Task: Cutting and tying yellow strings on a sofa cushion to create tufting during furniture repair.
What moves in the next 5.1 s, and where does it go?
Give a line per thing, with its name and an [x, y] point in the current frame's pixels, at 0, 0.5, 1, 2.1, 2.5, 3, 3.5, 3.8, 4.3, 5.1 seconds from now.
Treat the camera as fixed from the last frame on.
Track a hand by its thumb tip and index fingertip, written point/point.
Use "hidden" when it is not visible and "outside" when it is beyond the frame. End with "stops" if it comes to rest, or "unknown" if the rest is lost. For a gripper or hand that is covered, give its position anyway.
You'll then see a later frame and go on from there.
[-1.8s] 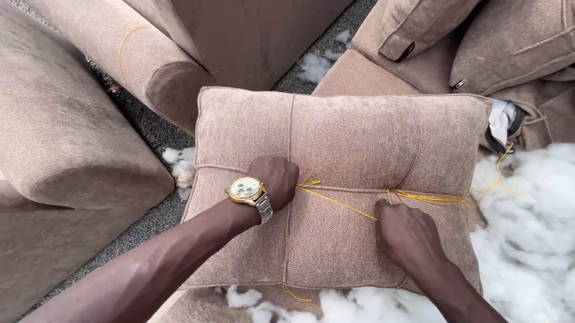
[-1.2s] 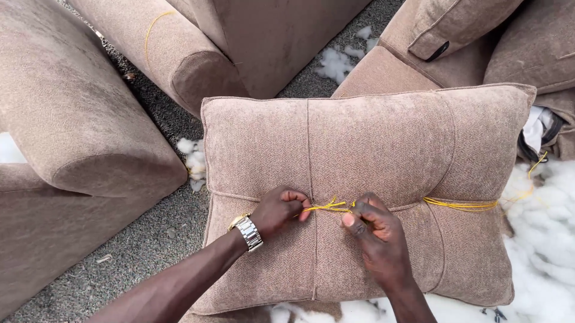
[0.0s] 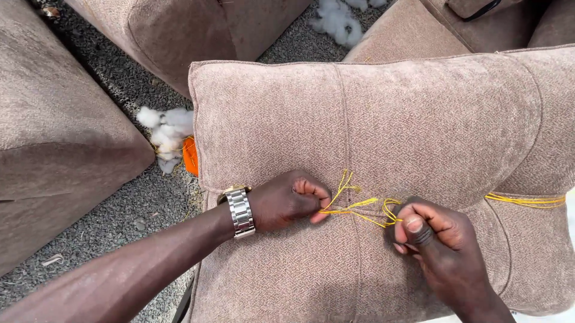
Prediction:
beige tufted sofa cushion: [386, 193] [379, 196] [369, 197] [365, 193] [369, 189] [383, 187] [390, 178] [396, 180] [392, 180] [381, 187]
yellow tufting string: [355, 205] [386, 186] [337, 190] [322, 177] [373, 153] [382, 140] [381, 131] [379, 127] [357, 131] [375, 179]
left hand: [324, 213]/[312, 232] [365, 210]/[353, 221] [313, 197]/[315, 215] [319, 171]/[327, 187] [374, 151]/[368, 149] [350, 193]/[362, 168] [356, 187]/[352, 184] [345, 178]/[337, 172] [319, 181]/[320, 173] [342, 187]/[330, 183]
right hand: [401, 220]/[398, 246] [394, 213]/[404, 218] [356, 217]/[382, 222] [357, 192]/[370, 198] [359, 189]/[376, 206] [361, 193]/[372, 202] [369, 183]/[386, 201] [369, 180]/[384, 199] [402, 168]/[398, 198] [437, 238]/[431, 266]

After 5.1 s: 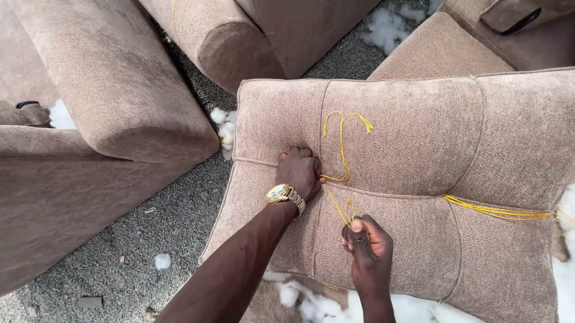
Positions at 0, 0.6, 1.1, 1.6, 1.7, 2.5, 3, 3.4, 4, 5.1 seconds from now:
beige tufted sofa cushion: [391, 193] [393, 191] [349, 195] [357, 182] [365, 176] [367, 168] [357, 196] [339, 201] [335, 194] [362, 228]
yellow tufting string: [340, 175] [338, 181] [327, 180] [344, 167] [337, 159] [333, 168] [355, 175] [342, 203] [342, 212] [342, 223]
left hand: [327, 181]/[317, 177] [324, 182]/[315, 184] [325, 196]/[312, 193] [345, 175]/[319, 179] [336, 171]/[312, 177] [315, 179]/[301, 182] [337, 217]/[311, 223] [329, 244]/[317, 260] [325, 257]/[315, 261] [342, 206]/[330, 218]
right hand: [355, 221]/[354, 244] [370, 233]/[364, 252] [368, 217]/[364, 240] [399, 230]/[386, 249] [390, 228]/[375, 242] [387, 212]/[379, 229] [344, 219]/[362, 231] [349, 225]/[353, 230] [342, 234]/[352, 227] [328, 240]/[346, 245]

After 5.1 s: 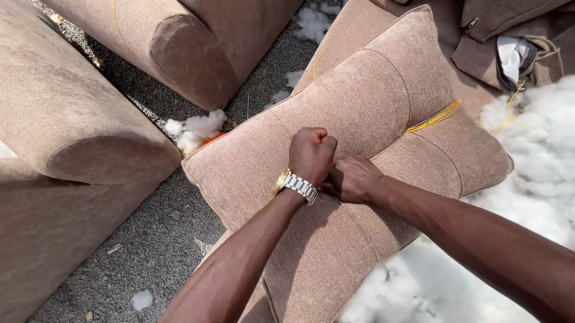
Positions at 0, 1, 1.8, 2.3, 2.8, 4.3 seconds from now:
beige tufted sofa cushion: [350, 161] [366, 149] [371, 147] [370, 150] [364, 158] [358, 161]
yellow tufting string: [332, 163] [336, 144] [335, 146] [340, 147] [344, 162] [332, 159]
left hand: [329, 145]/[322, 157] [324, 195]/[317, 186] [326, 192]/[324, 186] stops
right hand: [323, 186]/[339, 188] [335, 185]/[347, 189] [336, 183]/[344, 185] [347, 165]/[352, 176] [539, 173]/[546, 173] [357, 150]/[351, 139]

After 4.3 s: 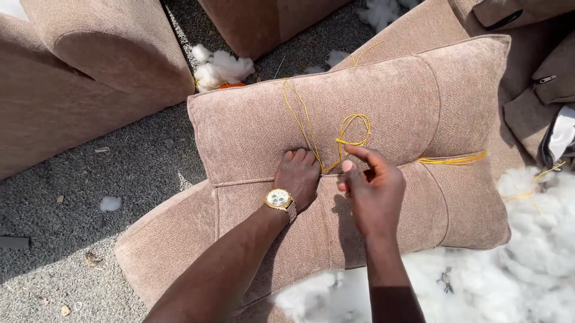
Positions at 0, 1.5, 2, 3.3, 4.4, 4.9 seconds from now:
right hand: [355, 156]/[355, 141] [323, 190]/[321, 185] [318, 180]/[316, 183] [317, 180]/[315, 188] stops

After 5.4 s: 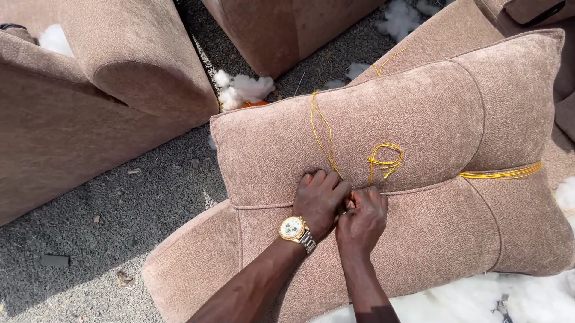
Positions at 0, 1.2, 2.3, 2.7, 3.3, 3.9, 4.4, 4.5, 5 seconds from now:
left hand: [346, 201]/[343, 193] [347, 198]/[339, 189] [340, 199]/[340, 196] [346, 201]/[343, 196] [354, 198]/[344, 188] [342, 191]/[343, 178] [339, 197]/[338, 194] stops

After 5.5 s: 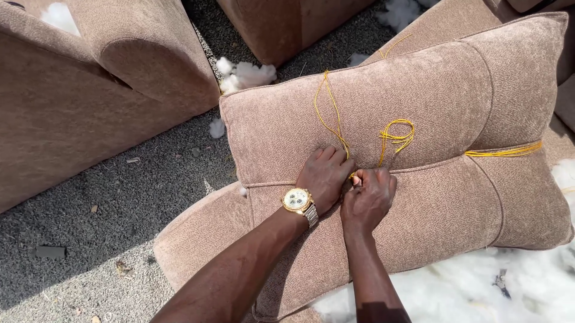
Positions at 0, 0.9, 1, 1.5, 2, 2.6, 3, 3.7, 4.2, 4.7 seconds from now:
beige tufted sofa cushion: [391, 166] [398, 164] [396, 163] [402, 162] [397, 160] [399, 157] [398, 159] [400, 159] [396, 159] [394, 155]
yellow tufting string: [377, 148] [378, 145] [378, 142] [375, 142] [373, 157] [372, 151] [372, 153] [371, 150] [366, 153] [375, 155]
right hand: [358, 176]/[356, 180] [364, 177]/[360, 182] [367, 178]/[361, 180] [362, 177]/[359, 174] [358, 190]/[365, 178] [356, 173]/[361, 171] [356, 176]/[357, 177] [356, 177]/[355, 180] [355, 188]/[360, 194] [433, 177]/[433, 178]

